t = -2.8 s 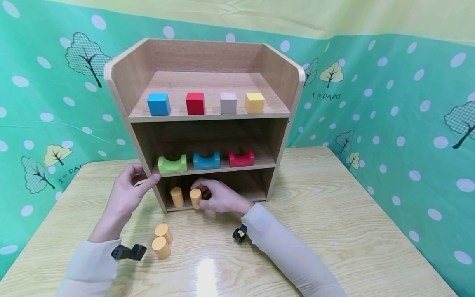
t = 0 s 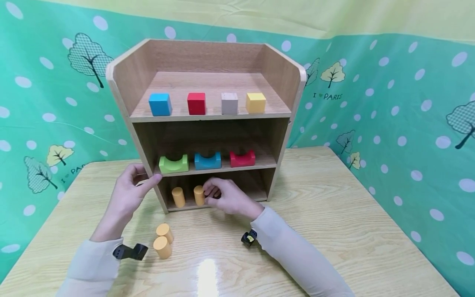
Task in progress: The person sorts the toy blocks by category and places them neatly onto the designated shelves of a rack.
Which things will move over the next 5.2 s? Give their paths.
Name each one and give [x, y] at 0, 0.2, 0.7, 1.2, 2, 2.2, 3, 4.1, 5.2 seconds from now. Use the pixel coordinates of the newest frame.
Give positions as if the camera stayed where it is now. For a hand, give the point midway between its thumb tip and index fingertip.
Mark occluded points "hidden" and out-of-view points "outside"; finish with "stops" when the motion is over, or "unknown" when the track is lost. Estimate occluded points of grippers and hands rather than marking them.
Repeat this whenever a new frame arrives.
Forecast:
orange wooden cylinder: [165, 232] [165, 232] [165, 232] [165, 232] [165, 232] [165, 232] [164, 231] [169, 230] [202, 215]
right hand: [201, 198] [198, 202] [188, 212] [177, 221] [165, 230] [162, 233] [160, 234] [164, 234] [197, 216]

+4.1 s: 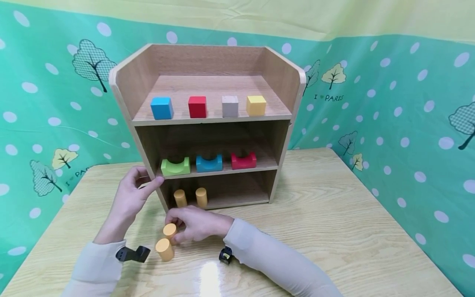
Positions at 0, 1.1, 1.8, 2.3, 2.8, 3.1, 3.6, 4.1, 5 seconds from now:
orange wooden cylinder: [171, 233] [204, 217] [218, 202] [223, 196] stops
right hand: [166, 236] [199, 218] [214, 202] [219, 195] [221, 194] [221, 192] [230, 196] [227, 209] [199, 222]

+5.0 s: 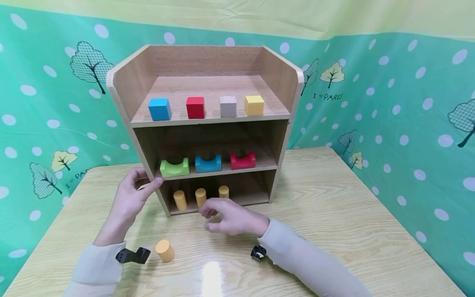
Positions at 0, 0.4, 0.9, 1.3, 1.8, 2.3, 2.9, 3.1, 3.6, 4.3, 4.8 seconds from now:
orange wooden cylinder: [165, 251] [165, 251] [165, 251] [165, 251] [164, 250] [164, 251] [168, 247] [169, 247] [170, 246] [185, 239] [197, 231]
right hand: [199, 223] [184, 230] [170, 239] [163, 248] [157, 254] [157, 254] [163, 250] [163, 249] [166, 248] [181, 241] [193, 233]

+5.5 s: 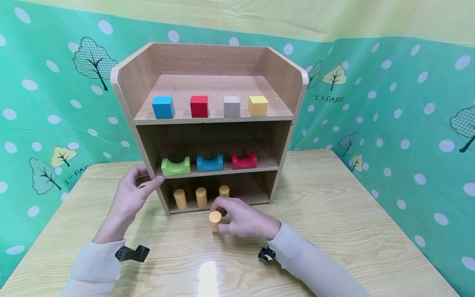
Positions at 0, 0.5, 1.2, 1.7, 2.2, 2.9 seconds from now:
orange wooden cylinder: [215, 221] [227, 214] [242, 201] [242, 197] [243, 194] hidden
right hand: [210, 223] [222, 216] [238, 202] [238, 197] [239, 193] unknown

